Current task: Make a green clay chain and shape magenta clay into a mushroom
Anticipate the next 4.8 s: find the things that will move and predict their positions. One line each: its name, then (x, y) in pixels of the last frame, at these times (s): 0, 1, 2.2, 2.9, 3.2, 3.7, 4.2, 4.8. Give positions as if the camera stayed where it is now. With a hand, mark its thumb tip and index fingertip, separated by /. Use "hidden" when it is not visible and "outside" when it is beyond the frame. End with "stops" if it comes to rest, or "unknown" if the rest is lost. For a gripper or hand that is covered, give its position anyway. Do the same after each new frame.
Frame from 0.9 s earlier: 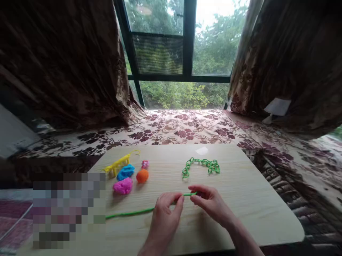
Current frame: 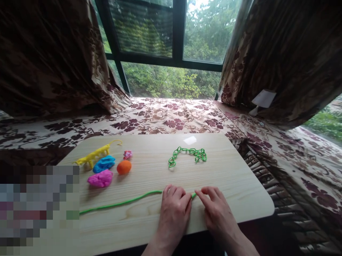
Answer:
short green clay strip: (193, 196) (185, 204) (190, 202) (185, 204) (189, 200) (190, 200) (191, 202) (191, 198)
left hand: (191, 199)/(193, 201) (176, 208)/(183, 199) (187, 207)/(189, 209) (178, 207)/(183, 203) (183, 203)/(187, 206) (183, 203)/(187, 205) (185, 206)/(188, 206) (183, 204)/(187, 207)
right hand: (207, 203)/(195, 190) (197, 218)/(191, 198) (208, 210)/(194, 196) (200, 215)/(189, 201) (208, 207)/(195, 194) (206, 206)/(195, 193) (201, 207)/(193, 194) (211, 210)/(200, 194)

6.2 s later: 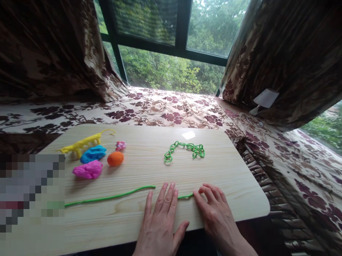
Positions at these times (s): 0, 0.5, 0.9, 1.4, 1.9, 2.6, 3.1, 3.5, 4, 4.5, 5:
short green clay strip: (184, 197) (186, 193) (182, 195) (182, 194) (184, 190) (185, 198) (173, 175) (170, 156) (166, 153) stops
left hand: (186, 218)/(182, 190) (187, 218)/(185, 193) (173, 216)/(173, 190) (183, 215)/(184, 194) (184, 213)/(183, 191) (173, 198)/(176, 202) (164, 178)/(168, 174) (164, 162)/(168, 162) (163, 155)/(167, 155) (164, 155)/(166, 151) (162, 156)/(162, 151)
right hand: (198, 206)/(192, 190) (199, 206)/(192, 191) (203, 203)/(196, 189) (201, 205)/(189, 192) (197, 203)/(189, 190) (205, 190)/(200, 191) (183, 174)/(178, 176) (177, 151)/(174, 154) (171, 152)/(169, 155) (171, 154)/(166, 151) (169, 155)/(168, 152)

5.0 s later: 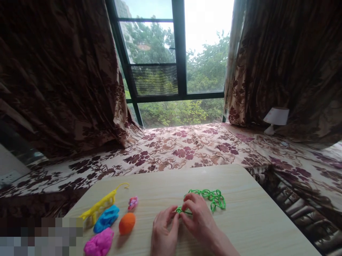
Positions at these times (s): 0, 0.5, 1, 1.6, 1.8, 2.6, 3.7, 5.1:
green clay chain: (205, 193) (203, 193) (198, 195) (202, 195) stops
short green clay strip: (181, 210) (183, 213) (174, 203) (176, 209) (176, 210) (178, 209) (177, 211) (178, 212)
left hand: (177, 215)/(176, 207) (173, 216)/(173, 209) (171, 200)/(173, 195) (170, 203)/(177, 198) (173, 205)/(176, 200) (175, 209)/(176, 208) (174, 210)/(177, 209) (175, 210)/(178, 204)
right hand: (185, 214)/(183, 211) (193, 213)/(186, 207) (185, 205)/(180, 208) (183, 204)/(182, 203) (181, 204)/(181, 199) (180, 206)/(179, 205) (181, 211)/(178, 210) (181, 210)/(178, 213)

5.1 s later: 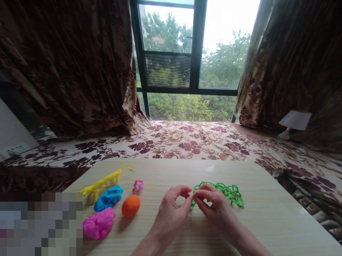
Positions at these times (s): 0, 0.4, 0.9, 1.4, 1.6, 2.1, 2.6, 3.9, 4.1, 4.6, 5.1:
green clay chain: (217, 187) (217, 187) (214, 188) (222, 188) (210, 187) (215, 186) (215, 183) (223, 155) (220, 153) (192, 178) (183, 178)
short green clay strip: (192, 200) (192, 201) (185, 211) (192, 210) (190, 205) (187, 208) (188, 203) hidden hidden hidden hidden
left hand: (189, 197)/(192, 191) (189, 197)/(192, 190) (175, 208)/(186, 212) (190, 210)/(196, 211) (182, 207)/(193, 207) (180, 207)/(192, 207) (182, 197)/(190, 195) (235, 157)/(233, 166) (234, 154)/(231, 161) (196, 163)/(191, 159) outside
right hand: (196, 198)/(193, 201) (197, 200)/(192, 199) (206, 194)/(198, 194) (205, 198)/(197, 190) (206, 189)/(202, 189) (240, 172)/(235, 169) (240, 186)/(237, 185) (237, 182)/(227, 167) (238, 175)/(230, 178) (228, 192)/(229, 200) (226, 202)/(223, 205)

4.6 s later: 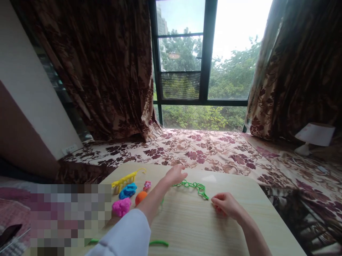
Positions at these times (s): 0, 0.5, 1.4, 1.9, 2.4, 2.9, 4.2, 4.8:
green clay chain: (185, 184) (178, 184) stops
long green clay rope: (151, 242) (151, 242) (129, 248) (125, 248) (133, 244) stops
short green clay strip: hidden hidden hidden (172, 233) (184, 232) (178, 231) (159, 205) (158, 206)
left hand: (188, 173)/(186, 169) (145, 246)/(152, 237) (152, 250)/(157, 247) (156, 248)/(162, 251) (171, 240)/(176, 228) (169, 241)/(173, 233) (151, 205)/(153, 209) (153, 209)/(158, 206)
right hand: (212, 199)/(212, 206) (204, 205)/(202, 207) (162, 249)/(157, 249) (174, 234)/(172, 239) (191, 221)/(190, 217) (188, 224)/(187, 220) (165, 202)/(163, 206) (163, 201)/(161, 203)

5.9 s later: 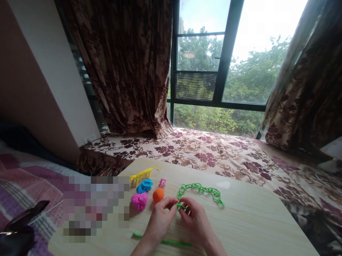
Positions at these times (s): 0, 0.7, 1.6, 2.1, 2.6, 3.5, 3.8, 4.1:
right hand: (183, 210)/(179, 201) (183, 208)/(179, 202) (183, 207)/(180, 207) (181, 201)/(180, 201) (183, 201)/(179, 200) (184, 202)/(181, 204) (183, 203)/(179, 205) (183, 205)/(179, 207)

